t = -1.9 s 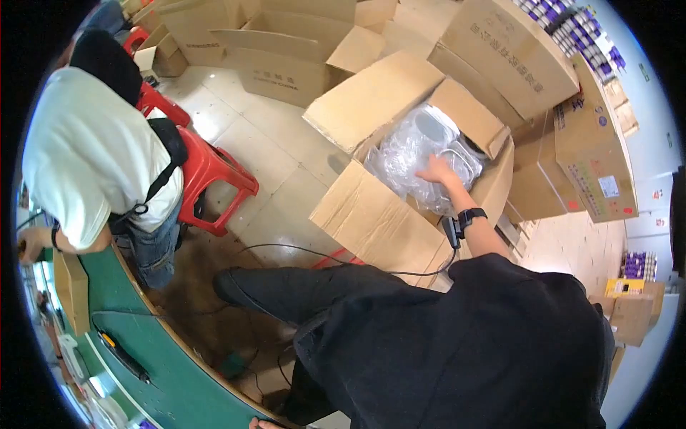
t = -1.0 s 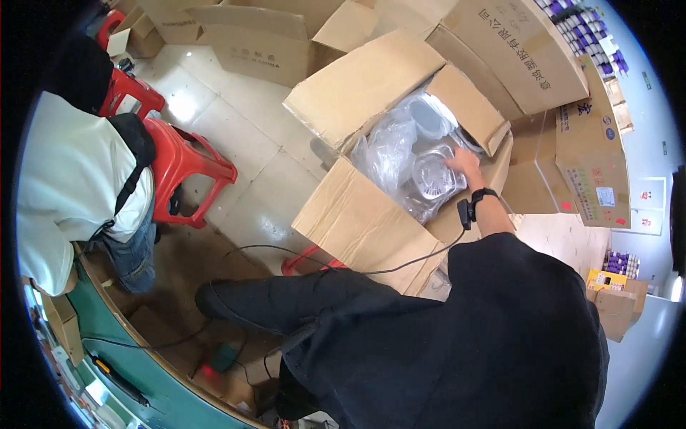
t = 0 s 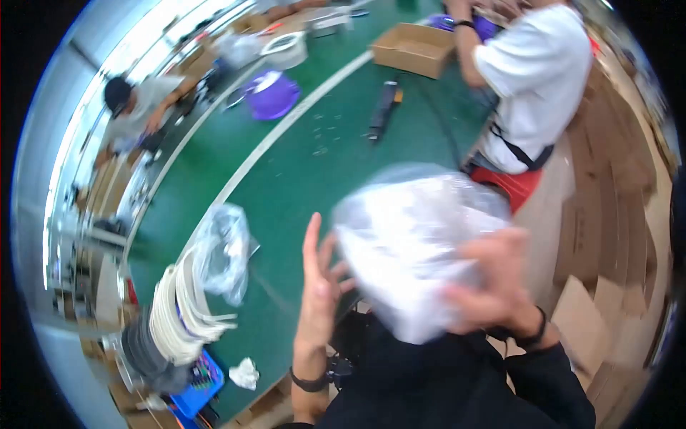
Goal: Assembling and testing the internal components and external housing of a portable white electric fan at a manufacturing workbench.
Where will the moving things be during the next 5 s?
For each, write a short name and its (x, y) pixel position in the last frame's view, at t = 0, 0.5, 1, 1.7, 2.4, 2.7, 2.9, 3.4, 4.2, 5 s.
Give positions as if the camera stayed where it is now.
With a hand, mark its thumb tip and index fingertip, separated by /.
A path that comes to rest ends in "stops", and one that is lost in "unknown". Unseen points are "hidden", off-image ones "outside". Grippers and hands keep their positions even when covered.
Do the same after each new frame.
silver portable fan with cream stand: (413, 247) (282, 233) (292, 251) (297, 270) (352, 263) (363, 249) (383, 239) (393, 182) (393, 182) (279, 211)
clear plastic wrapping bag: (418, 241) (298, 228) (307, 257) (297, 265) (313, 247) (279, 245) (194, 250) (318, 254) (538, 384) hidden
cream curved fan handle: hidden hidden (306, 305) (295, 313) (314, 272) (332, 268) (349, 247) hidden hidden (250, 211)
left hand: (323, 278)/(321, 221) (276, 278)/(260, 262) (196, 291)/(212, 282) (216, 308)/(224, 294) (192, 272)/(192, 264) (176, 253)/(198, 244) (152, 288)/(162, 283) (387, 298)/(377, 250) (361, 248)/(375, 242) (278, 238)/(269, 237)
right hand: (439, 298)/(431, 295) (342, 267)/(323, 255) (379, 219)/(376, 208) (336, 223)/(327, 226) (379, 253)/(370, 168) (401, 254)/(380, 167) (421, 238)/(391, 167) (384, 298)/(327, 219) (539, 371)/(543, 374) (309, 233)/(284, 185)

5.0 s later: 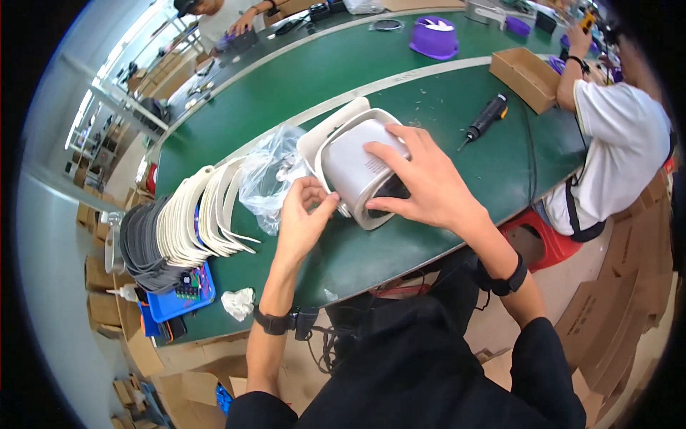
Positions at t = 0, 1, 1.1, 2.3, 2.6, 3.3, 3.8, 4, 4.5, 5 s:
silver portable fan with cream stand: (359, 168) (382, 183) (385, 183) (386, 180) (389, 177) (409, 205) (392, 192) (378, 198) (399, 192) (372, 162)
cream curved fan handle: (322, 156) (340, 188) (341, 186) (343, 240) (350, 238) hidden hidden hidden hidden (320, 124)
left hand: (335, 193)/(324, 188) (331, 162)/(329, 156) (333, 161)/(331, 157) (330, 191)/(344, 177) (307, 200)/(329, 150) (368, 178)/(369, 156) (357, 184)/(346, 157) (372, 170)/(340, 152) (382, 177)/(361, 151) (353, 230)/(324, 220)
right hand: (375, 201)/(374, 146) (324, 146)/(339, 142) (323, 146)/(339, 142) (409, 197)/(417, 138) (395, 262)/(403, 210) (404, 197)/(412, 146) (363, 212)/(387, 135) (351, 194)/(380, 130) (395, 209)/(384, 141) (357, 235)/(333, 173)

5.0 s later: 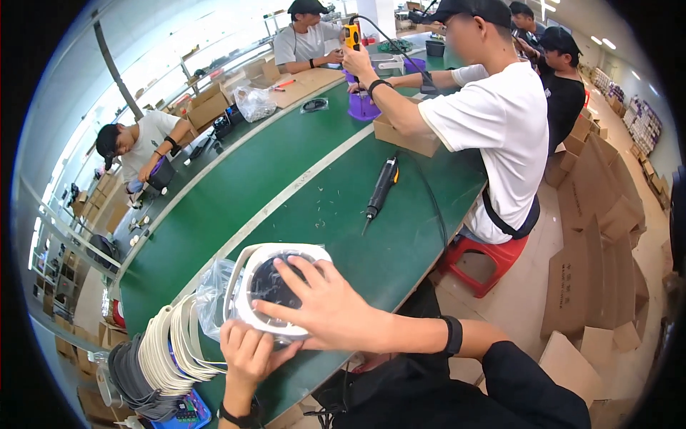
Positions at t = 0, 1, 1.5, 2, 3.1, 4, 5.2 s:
silver portable fan with cream stand: (281, 290) (285, 298) (286, 302) (285, 300) (292, 322) (294, 322) (290, 325)
cream curved fan handle: (238, 263) (236, 286) (227, 274) (231, 295) (280, 258) (269, 244) (335, 140)
left hand: (294, 337)/(268, 338) (292, 344)/(279, 354) (258, 334)/(260, 327) (220, 288)/(220, 283) (297, 342)/(292, 292) (326, 330)/(308, 291) (201, 262)/(226, 253)
right hand: (299, 340)/(258, 303) (308, 338)/(268, 307) (311, 341)/(273, 310) (320, 341)/(283, 306) (355, 329)/(345, 303) (333, 289)/(316, 272) (258, 267)/(244, 245)

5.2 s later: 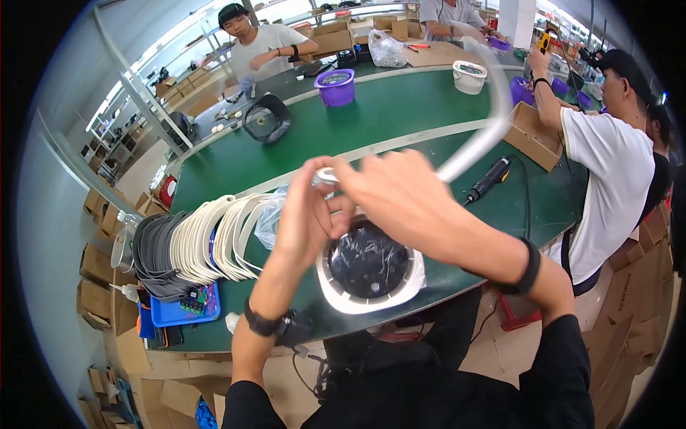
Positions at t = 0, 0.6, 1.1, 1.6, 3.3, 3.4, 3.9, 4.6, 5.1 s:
cream curved fan handle: (495, 113) (454, 120) (197, 210) (242, 198) hidden hidden hidden hidden hidden
left hand: (312, 161)/(339, 165) (316, 216)/(308, 190) (199, 183)/(193, 178) (258, 207)/(254, 204) (378, 178)/(387, 169) (394, 272)/(405, 260) (437, 295)/(442, 290) (434, 280)/(433, 278) (432, 266)/(431, 265)
right hand: (369, 191)/(364, 165) (422, 179)/(422, 164) (364, 209)/(349, 171) (388, 279)/(377, 250) outside outside outside outside outside

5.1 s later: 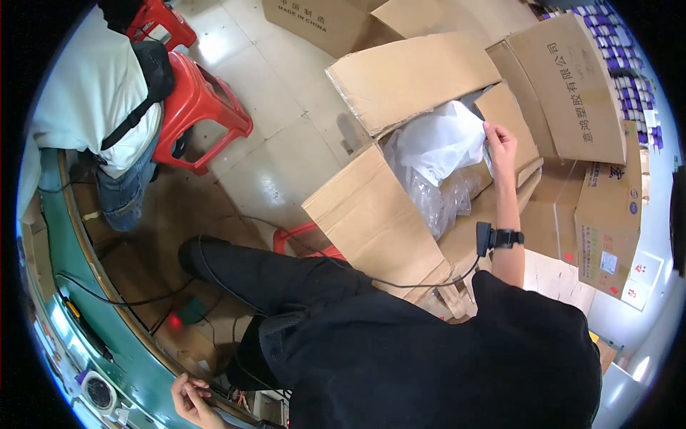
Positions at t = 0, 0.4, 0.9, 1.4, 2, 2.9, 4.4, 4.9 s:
silver portable fan with white stand: (442, 142) (444, 145) (456, 141) (464, 137) (436, 129) (482, 107) (206, 428) (177, 427)
white protective wrapping bag: (445, 139) (452, 134) (466, 126) (481, 190) (447, 178) hidden (440, 185) (448, 194)
left hand: (183, 382)/(182, 373) (187, 381)/(186, 371) (193, 379)/(192, 371) (205, 374)/(205, 368) (218, 380)/(217, 374) (238, 412)/(224, 397) outside outside
right hand: (484, 124)/(480, 131) (439, 136)/(443, 139) (502, 113)/(502, 121) (486, 197)/(490, 197) (440, 110)/(457, 109) (500, 166)/(506, 120) (450, 174)/(454, 166) outside

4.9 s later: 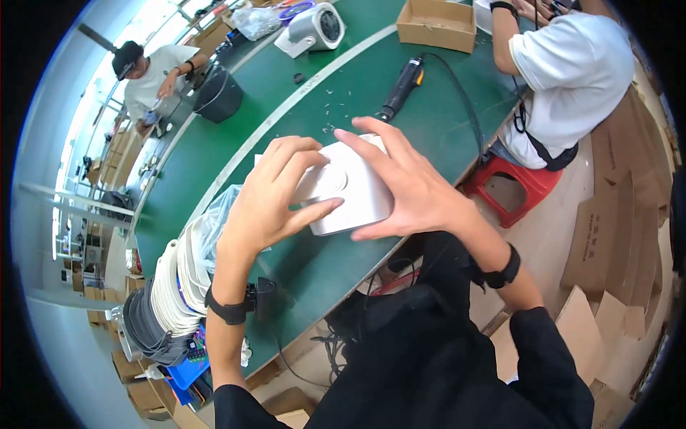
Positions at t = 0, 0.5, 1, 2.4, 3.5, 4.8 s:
silver portable fan with white stand: (345, 188) (304, 183) (304, 151) (297, 210) (249, 154) (272, 205)
white protective wrapping bag: (510, 388) (521, 395) (536, 404) hidden hidden hidden
left hand: (333, 207)/(323, 159) (309, 182)/(271, 178) (291, 155)/(270, 157) (287, 243)/(262, 216) (256, 209)/(239, 200) (229, 211)/(237, 181)
right hand: (363, 231)/(348, 131) (323, 217)/(314, 157) (304, 187)/(322, 138) (277, 151)/(297, 145) (268, 178)/(256, 160) (281, 175)/(250, 134)

